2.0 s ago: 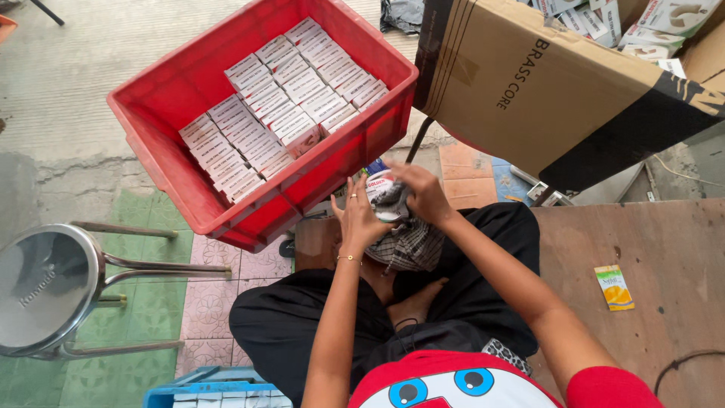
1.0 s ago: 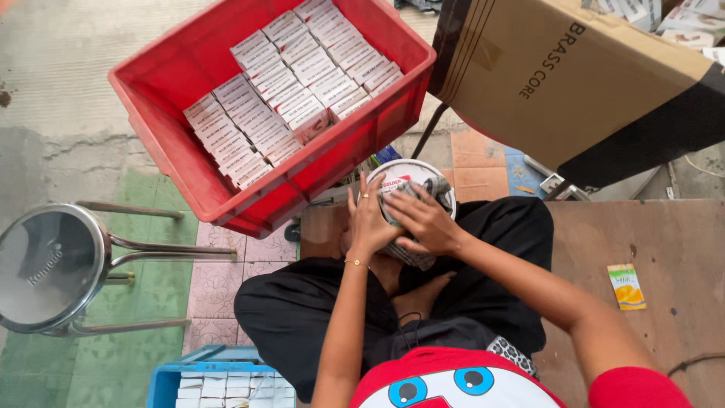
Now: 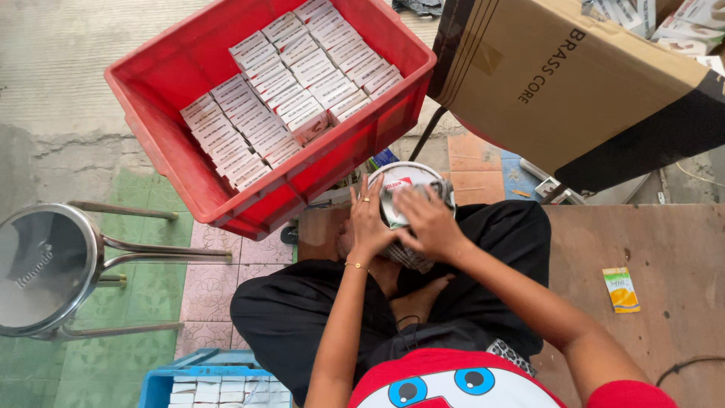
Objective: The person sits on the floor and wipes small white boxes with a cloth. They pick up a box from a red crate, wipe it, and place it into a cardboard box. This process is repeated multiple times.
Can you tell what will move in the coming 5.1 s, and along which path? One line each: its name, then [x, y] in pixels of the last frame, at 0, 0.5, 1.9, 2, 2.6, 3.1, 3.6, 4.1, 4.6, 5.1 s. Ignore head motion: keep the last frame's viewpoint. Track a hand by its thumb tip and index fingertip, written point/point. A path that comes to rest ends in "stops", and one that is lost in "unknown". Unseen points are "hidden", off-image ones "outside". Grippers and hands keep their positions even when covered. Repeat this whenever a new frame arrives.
gray checkered cloth: [421, 223] [428, 207] [421, 221] stops
left hand: [417, 235]/[382, 178] [400, 225]/[383, 178] [408, 230]/[384, 179] [412, 236]/[384, 178] [393, 225]/[383, 178] [402, 230]/[384, 179] [418, 236]/[384, 179] [405, 231]/[383, 178] stops
right hand: [392, 235]/[391, 199] [380, 248]/[383, 209] [393, 213]/[397, 184] [384, 232]/[386, 200] [388, 222]/[390, 194] [395, 226]/[388, 207] [389, 233]/[385, 202] [395, 226]/[391, 197] [396, 238]/[393, 210] [394, 238]/[390, 208]

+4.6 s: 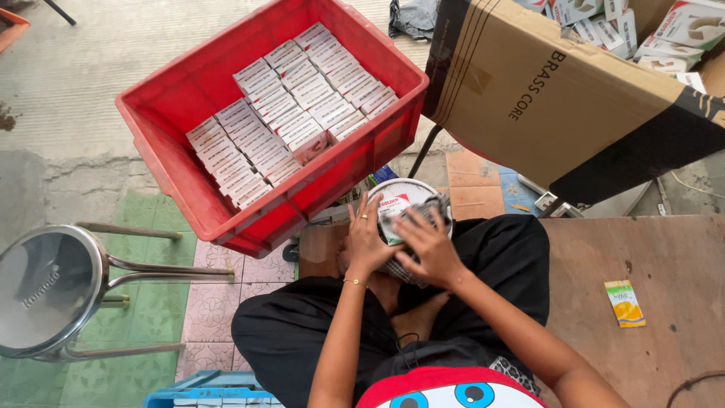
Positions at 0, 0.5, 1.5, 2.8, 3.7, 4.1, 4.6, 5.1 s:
gray checkered cloth: [421, 232] [420, 233] [415, 240] [418, 224] [417, 229] [418, 242] [417, 253] [415, 243]
left hand: [405, 247]/[381, 196] [406, 247]/[381, 196] [397, 217]/[387, 200] [393, 252]/[380, 201] [392, 250]/[385, 199] [416, 243]/[397, 189] [415, 241]/[393, 190] [411, 247]/[394, 185]
right hand: [394, 255]/[390, 227] [392, 255]/[387, 225] [420, 217]/[418, 205] [384, 259]/[378, 233] [385, 253]/[376, 241] [429, 196]/[422, 198] [414, 221]/[396, 203] [404, 249]/[382, 222]

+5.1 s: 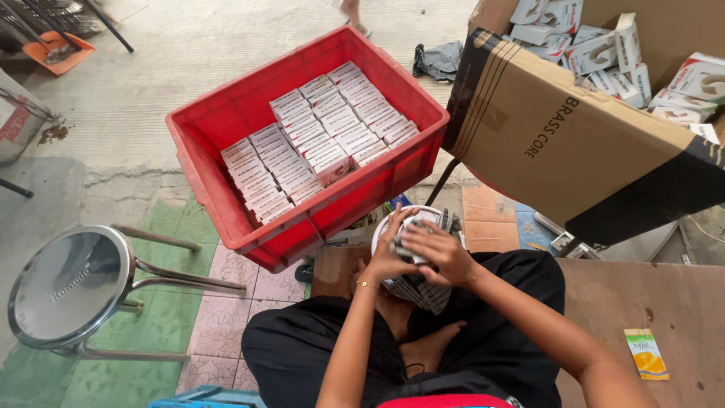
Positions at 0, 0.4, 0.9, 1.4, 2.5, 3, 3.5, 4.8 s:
left hand: [426, 272]/[413, 210] [428, 276]/[418, 218] [423, 272]/[412, 217] [423, 274]/[410, 222] [424, 271]/[414, 218] [418, 265]/[407, 214] [430, 265]/[409, 211] [428, 274]/[389, 212]
right hand: [419, 272]/[399, 244] [433, 282]/[412, 252] [431, 277]/[408, 243] [428, 257]/[407, 230] [415, 279]/[399, 257] [408, 260]/[397, 239] [443, 241]/[436, 237] [403, 270]/[405, 235]

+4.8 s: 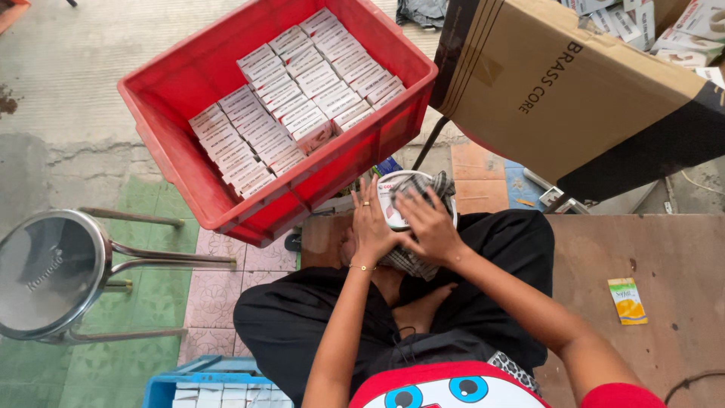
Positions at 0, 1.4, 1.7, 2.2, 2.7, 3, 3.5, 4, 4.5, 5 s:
small white printed box: [398, 206] [394, 206] [393, 207] [390, 208] [401, 204] [408, 194] [402, 205] stops
gray checkered cloth: [424, 228] [421, 229] [420, 230] [420, 232] [425, 238] [422, 239] stops
left hand: [419, 240]/[375, 178] [412, 235]/[379, 182] [411, 236]/[379, 181] [401, 230]/[378, 181] [418, 237]/[395, 174] [425, 223]/[398, 165] [417, 237]/[400, 176] [415, 239]/[401, 179] [414, 241]/[399, 180] [413, 239]/[394, 183]
right hand: [393, 238]/[394, 202] [404, 235]/[390, 214] [394, 234]/[382, 212] [391, 225]/[384, 205] [423, 198]/[415, 195] [425, 209]/[420, 206] [413, 228]/[400, 191] [421, 256]/[397, 229] [413, 254]/[390, 214] [419, 236]/[395, 197]

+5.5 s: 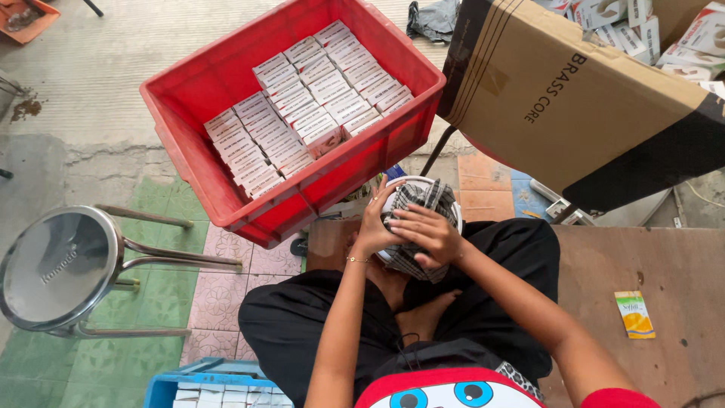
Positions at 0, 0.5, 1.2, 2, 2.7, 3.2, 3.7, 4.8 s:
gray checkered cloth: [420, 227] [428, 226] [431, 216] [429, 225] [427, 227] [430, 215] [430, 232] [429, 231]
left hand: [413, 237]/[404, 184] [423, 245]/[399, 188] [416, 235]/[385, 190] stops
right hand: [416, 262]/[389, 231] [426, 249]/[405, 217] [390, 259]/[389, 227] [394, 237]/[391, 211] [403, 236]/[395, 212] [394, 255]/[389, 235] [411, 222]/[404, 202] [417, 236]/[393, 220]

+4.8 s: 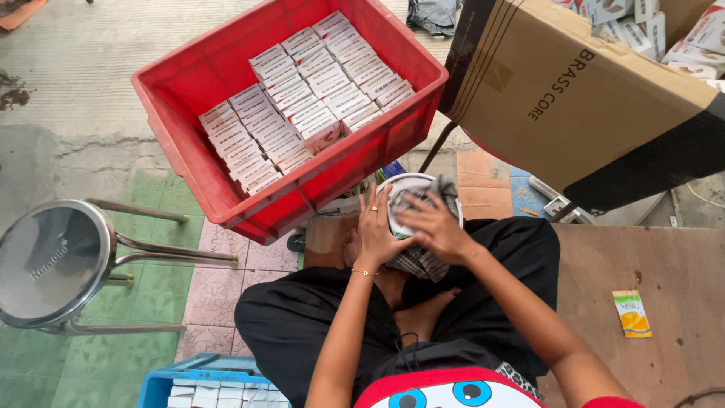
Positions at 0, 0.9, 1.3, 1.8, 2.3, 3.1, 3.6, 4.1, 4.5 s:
small white printed box: [402, 214] [396, 218] [363, 173] [314, 101] [322, 132] [323, 127] hidden hidden hidden
left hand: [426, 240]/[389, 185] [418, 235]/[369, 205] [381, 190]/[338, 176] [307, 147]/[288, 117] [326, 154]/[306, 145] [331, 126]/[301, 126] [381, 21]/outside outside [538, 7]/outside
right hand: [416, 235]/[392, 217] [438, 240]/[428, 227] [414, 176]/[395, 162] [334, 93]/[338, 79] [316, 112]/[334, 121] [331, 121]/[334, 118] [481, 15]/outside outside outside

